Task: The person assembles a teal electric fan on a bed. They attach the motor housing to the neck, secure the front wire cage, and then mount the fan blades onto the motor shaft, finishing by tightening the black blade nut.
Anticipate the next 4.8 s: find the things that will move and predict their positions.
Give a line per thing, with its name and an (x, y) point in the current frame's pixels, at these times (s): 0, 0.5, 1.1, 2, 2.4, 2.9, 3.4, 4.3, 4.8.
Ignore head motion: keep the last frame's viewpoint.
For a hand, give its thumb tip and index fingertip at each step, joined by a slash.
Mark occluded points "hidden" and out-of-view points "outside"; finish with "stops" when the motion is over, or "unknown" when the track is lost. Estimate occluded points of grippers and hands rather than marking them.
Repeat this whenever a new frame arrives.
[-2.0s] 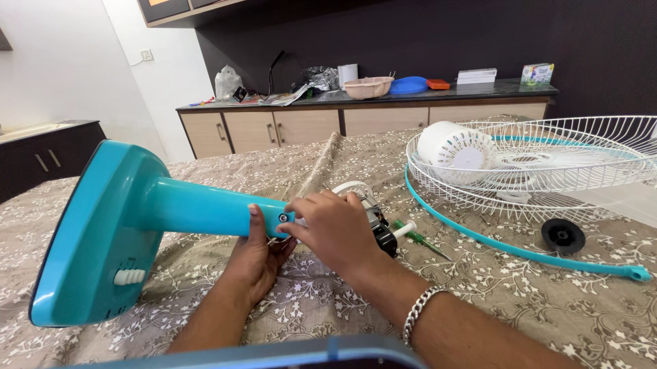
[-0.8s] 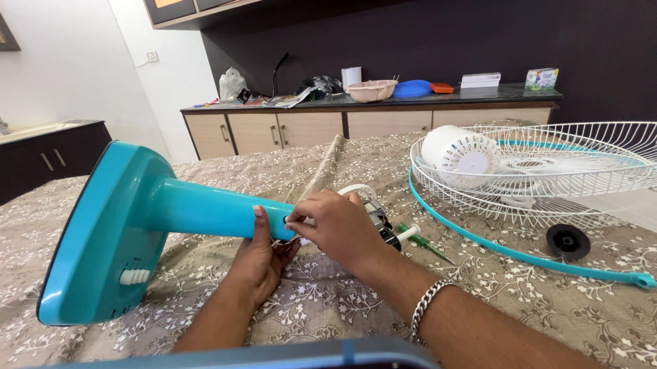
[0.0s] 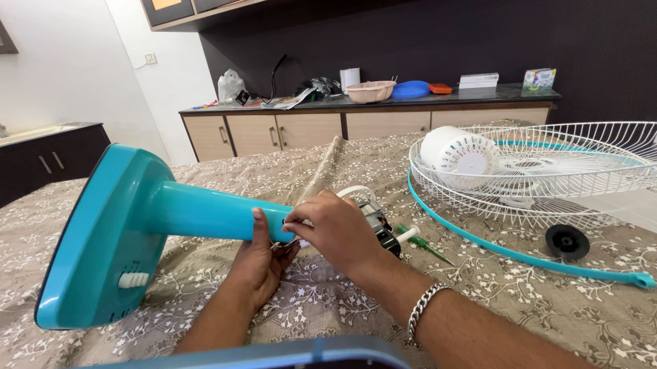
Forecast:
right hand: (284, 230)/(294, 226) (279, 234)/(301, 218) (284, 233)/(304, 213) (286, 234)/(300, 208) (281, 232)/(292, 205) (290, 226)/(292, 205) (277, 231)/(297, 206) (280, 234)/(298, 212) (292, 228)/(289, 209)

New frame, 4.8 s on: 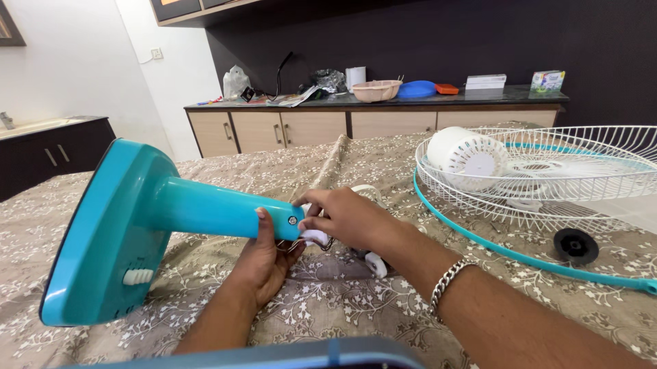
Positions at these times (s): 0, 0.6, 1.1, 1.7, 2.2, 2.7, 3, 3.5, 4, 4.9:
teal fan stand with motor: (196, 212) (197, 211) (193, 212) (194, 212) (190, 210) (201, 213) (204, 211) (205, 206) (195, 209) (228, 191)
left hand: (257, 210)/(288, 217) (257, 210)/(288, 216) (250, 210)/(286, 215) (251, 214)/(279, 217) (249, 211)/(281, 219) (267, 206)/(289, 222) (263, 203)/(288, 225) (239, 206)/(271, 203) (262, 185)/(259, 188) (286, 175)/(281, 189)
right hand: (297, 227)/(294, 207) (291, 227)/(300, 207) (282, 225)/(293, 202) (286, 225)/(295, 203) (288, 221)/(291, 204) (299, 181)/(309, 177) (324, 223)/(332, 202) (320, 206)/(346, 189) (323, 202)/(348, 189) (345, 181)/(368, 190)

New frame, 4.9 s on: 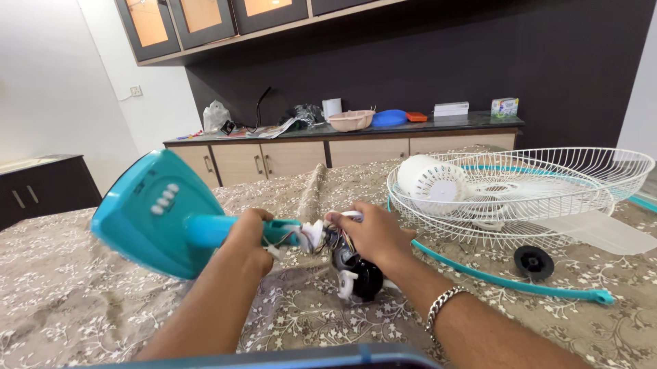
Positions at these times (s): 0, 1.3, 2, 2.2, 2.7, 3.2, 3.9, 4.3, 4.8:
teal fan stand with motor: (214, 230) (202, 265) (209, 259) (208, 257) (205, 259) (200, 259) stops
green screwdriver: (405, 269) (405, 269) (405, 269) (394, 257) (347, 189) (299, 238) (293, 240) (282, 239) (282, 244)
left hand: (270, 211)/(265, 224) (255, 249)/(222, 264) (254, 250)/(262, 253) (253, 250)/(263, 249) (245, 251)/(259, 250) (257, 247)/(274, 247) (263, 253)/(272, 252) stops
right hand: (326, 216)/(349, 222) (293, 260)/(302, 247) (383, 249)/(395, 247) (397, 267)/(404, 254) (343, 195)/(341, 196) (297, 246)/(298, 233) (289, 249)/(295, 237) (283, 248)/(268, 208) (285, 254)/(271, 221)

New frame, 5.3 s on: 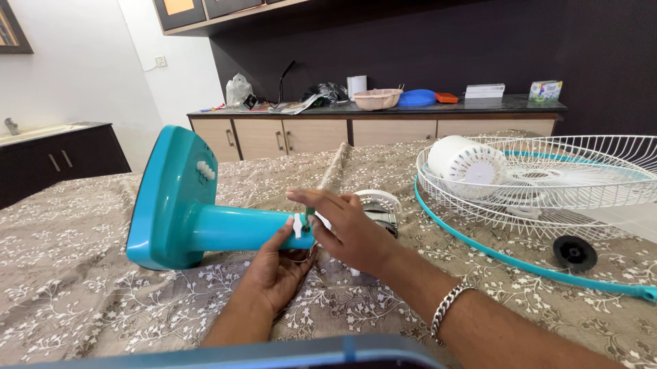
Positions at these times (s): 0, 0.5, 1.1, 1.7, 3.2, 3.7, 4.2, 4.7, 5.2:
green screwdriver: (310, 213) (310, 203) (310, 201) (310, 200) (313, 197) (307, 204) (311, 202) (312, 198) (306, 203)
right hand: (309, 227)/(289, 200) (307, 209)/(293, 188) (302, 209)/(289, 181) (301, 207)/(291, 174) (304, 210)/(293, 185) (301, 215)/(286, 175) (301, 212)/(292, 185) (306, 208)/(298, 169) (302, 210)/(291, 170)

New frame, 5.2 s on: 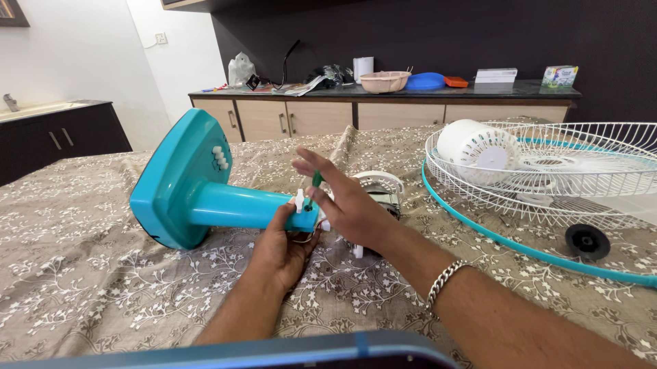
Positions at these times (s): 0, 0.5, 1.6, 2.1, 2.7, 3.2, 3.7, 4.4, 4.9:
green screwdriver: (315, 182) (323, 183) (412, 157) (435, 218) stops
white motor housing cover: (477, 152) (477, 152) (477, 152) (477, 152) (474, 151) (474, 107) (371, 139) (395, 137) (445, 169)
left hand: (290, 205)/(299, 203) (290, 205)/(299, 204) (288, 197)/(289, 199) (286, 197)/(283, 201) (284, 198)/(284, 202) (274, 199)/(269, 199) (320, 161)/(276, 139) (294, 153)/(265, 160) (308, 194)/(319, 212)
right hand: (310, 191)/(299, 149) (314, 196)/(308, 171) (394, 163)/(396, 149) (422, 201)/(424, 195) (456, 132)/(510, 107) (476, 88)/(505, 100) (445, 109)/(385, 159) (400, 179)/(432, 131) (487, 161)/(455, 186)

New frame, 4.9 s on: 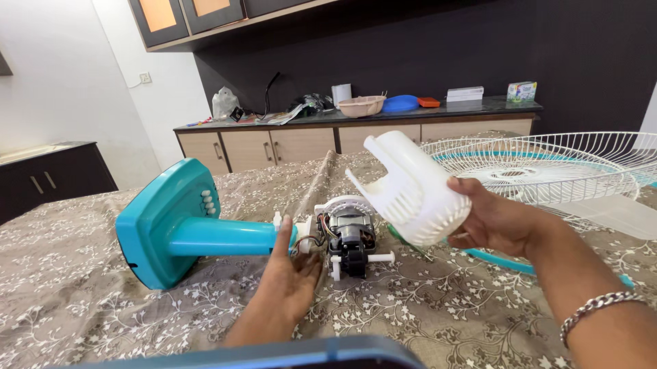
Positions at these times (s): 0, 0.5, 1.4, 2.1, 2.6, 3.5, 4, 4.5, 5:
teal fan stand with motor: (208, 236) (203, 239) (174, 232) (134, 183) (159, 230) (170, 232) (161, 233) (166, 246) (137, 204)
white motor housing cover: (413, 190) (446, 219) (367, 242) (338, 239) (334, 228) (342, 222) (337, 215) (328, 231) (326, 235)
left hand: (286, 223)/(300, 239) (278, 222)/(292, 243) (251, 194)/(269, 202) (256, 184)/(256, 189) (248, 196)/(253, 204) (241, 186)/(259, 201) (254, 204)/(259, 207) (247, 226)/(267, 233) (276, 249)/(262, 214)
right hand: (449, 180)/(426, 204) (473, 190)/(463, 222) (390, 248)/(389, 215) (355, 245)/(354, 239) (343, 249)/(363, 215) (357, 258)/(362, 215) (347, 245)/(356, 203) (328, 265)/(353, 196) (326, 274)/(353, 198)

